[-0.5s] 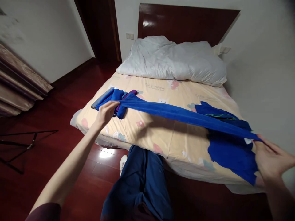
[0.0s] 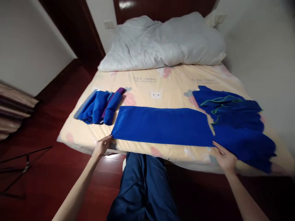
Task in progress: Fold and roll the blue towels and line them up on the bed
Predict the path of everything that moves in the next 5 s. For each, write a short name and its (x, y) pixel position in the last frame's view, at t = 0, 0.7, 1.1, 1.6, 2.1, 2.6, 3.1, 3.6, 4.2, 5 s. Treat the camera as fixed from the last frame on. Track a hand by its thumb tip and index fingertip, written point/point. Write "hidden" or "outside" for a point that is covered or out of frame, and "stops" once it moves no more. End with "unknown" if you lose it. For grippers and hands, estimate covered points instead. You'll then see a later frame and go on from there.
blue towel: (162, 126) (156, 130) (154, 130) (149, 130) (150, 128) (150, 128) (152, 128) (154, 129) (153, 130) (158, 130)
left hand: (109, 140)/(112, 138) (111, 152)/(115, 138) (124, 121)/(124, 113) (121, 108)/(120, 107) (130, 112)/(127, 107) (130, 113)/(124, 108) (127, 135)/(126, 125) (123, 135)/(121, 126) (159, 165)/(157, 159) (161, 149)/(162, 147)

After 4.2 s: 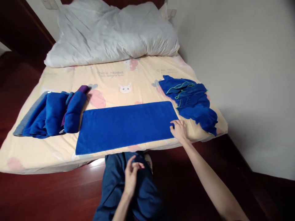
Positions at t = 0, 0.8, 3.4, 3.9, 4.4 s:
blue towel: (128, 126) (132, 125) outside (105, 127) (121, 135)
left hand: (135, 161)/(134, 154) (137, 143)/(138, 141) outside outside/(17, 105) (103, 157)/(100, 157)
right hand: (171, 125)/(169, 122) (130, 107)/(131, 108) (214, 192)/(195, 162) (167, 92)/(168, 87) (145, 150)/(151, 149)

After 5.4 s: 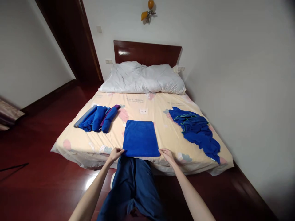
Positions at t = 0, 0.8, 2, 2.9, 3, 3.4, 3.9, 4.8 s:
blue towel: (141, 139) (141, 138) (141, 138) (142, 134) (141, 134) (142, 135) (142, 134) (142, 130)
right hand: (159, 149)/(160, 151) (156, 145)/(158, 147) (151, 123)/(155, 125) (148, 126)/(150, 121) (146, 132)/(146, 125) (156, 154)/(153, 146) (160, 151)/(154, 145) (158, 142)/(157, 142)

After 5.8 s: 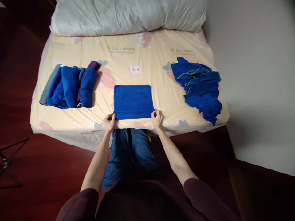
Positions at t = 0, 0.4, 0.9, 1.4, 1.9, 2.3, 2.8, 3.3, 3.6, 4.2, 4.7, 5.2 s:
left hand: (115, 114)/(114, 114) (114, 114)/(112, 114) (115, 116)/(111, 114) (120, 120)/(121, 112) (113, 118)/(115, 111) (112, 114)/(113, 111) (110, 114)/(112, 114) (111, 114)/(112, 113) (112, 114)/(111, 111) (118, 116)/(117, 107) (113, 115)/(115, 107) (112, 112)/(112, 110)
right hand: (154, 111)/(153, 113) (154, 111)/(153, 113) (158, 112)/(156, 110) (148, 119)/(145, 112) (153, 115)/(150, 108) (153, 113)/(151, 109) (153, 112)/(152, 115) (153, 112)/(153, 116) (153, 112)/(152, 112) (150, 113)/(148, 106) (153, 114)/(150, 106) (153, 112)/(151, 107)

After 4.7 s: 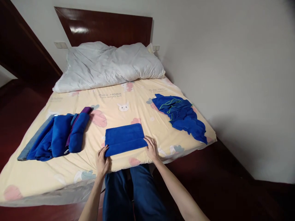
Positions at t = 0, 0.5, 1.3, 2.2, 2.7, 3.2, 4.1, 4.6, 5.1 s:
blue towel: (125, 139) (125, 140) (126, 144) (125, 144) (126, 143) (127, 144) (126, 147) (124, 151) (123, 151)
left hand: (106, 155)/(108, 146) (105, 153)/(105, 150) (103, 153)/(102, 152) (107, 157)/(110, 147) (111, 154)/(109, 145) (106, 152)/(105, 149) (106, 152)/(104, 150) (104, 152)/(102, 149) (118, 147)/(119, 152)
right hand: (148, 146)/(143, 138) (148, 144)/(145, 140) (147, 143)/(146, 141) (146, 146)/(141, 141) (147, 145)/(142, 139) (147, 143)/(146, 139) (147, 142)/(146, 138) (146, 141)/(145, 139) (137, 148)/(133, 144)

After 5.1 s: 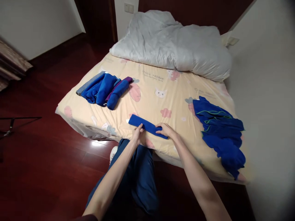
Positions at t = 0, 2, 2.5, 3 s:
blue towel: (148, 126) (123, 87) (131, 88) (135, 90)
left hand: (143, 122)/(141, 126) (138, 97)/(139, 89) (129, 91)/(130, 89) (147, 137)/(153, 129)
right hand: (156, 132)/(155, 127) (119, 110)/(122, 103) (135, 128)/(133, 126) (216, 125)/(221, 118)

